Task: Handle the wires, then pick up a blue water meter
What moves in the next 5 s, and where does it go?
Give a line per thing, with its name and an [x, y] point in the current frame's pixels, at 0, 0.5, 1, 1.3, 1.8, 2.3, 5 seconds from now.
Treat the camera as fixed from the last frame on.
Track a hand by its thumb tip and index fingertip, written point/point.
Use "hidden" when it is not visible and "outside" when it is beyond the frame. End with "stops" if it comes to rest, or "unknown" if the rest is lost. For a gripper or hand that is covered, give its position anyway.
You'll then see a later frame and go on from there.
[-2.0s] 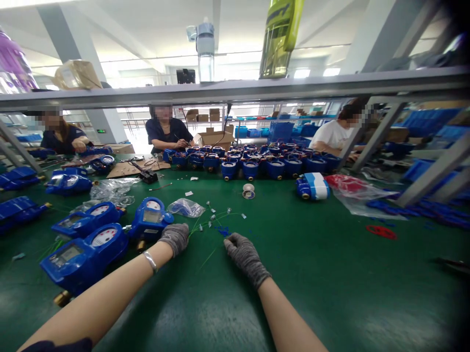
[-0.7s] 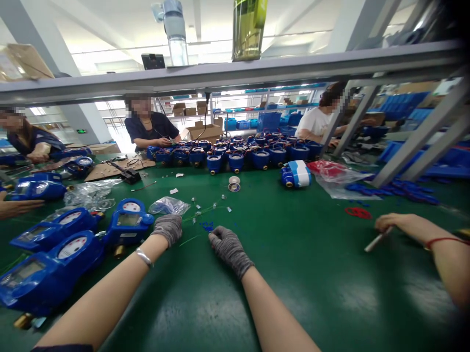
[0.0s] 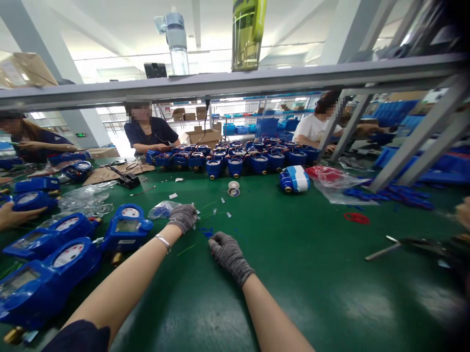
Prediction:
green seal wire with clear tag: [201, 209] [194, 219] [187, 216] [199, 208] [206, 208] [206, 208] hidden
left hand: [199, 217]/[194, 214] [195, 230]/[192, 216] [189, 220]/[185, 216] [201, 212]/[198, 208] [205, 206]/[202, 203] [208, 207]/[204, 206] unknown
right hand: [211, 240]/[211, 244] [211, 240]/[210, 244] [211, 240]/[210, 244] [211, 240]/[210, 244] [211, 237]/[211, 242] [211, 238]/[211, 242] [217, 229]/[216, 231]

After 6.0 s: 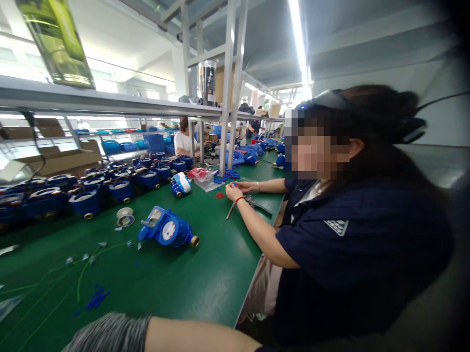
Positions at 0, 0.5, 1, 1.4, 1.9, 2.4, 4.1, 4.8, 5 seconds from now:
blue water meter: [165, 229] [161, 229] [181, 265] outside outside outside hidden hidden hidden
right hand: outside [131, 241]/[140, 223] [160, 271]/[161, 250] [86, 322]/[88, 308] [87, 283]/[95, 274] [135, 287]/[137, 289] outside outside outside

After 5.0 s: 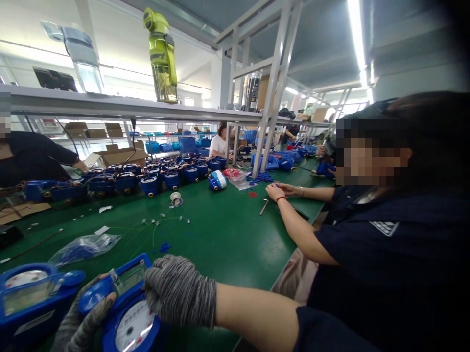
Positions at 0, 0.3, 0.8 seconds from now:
right hand: [143, 300]/[151, 288] [149, 290]/[152, 286] [154, 284]/[153, 287]

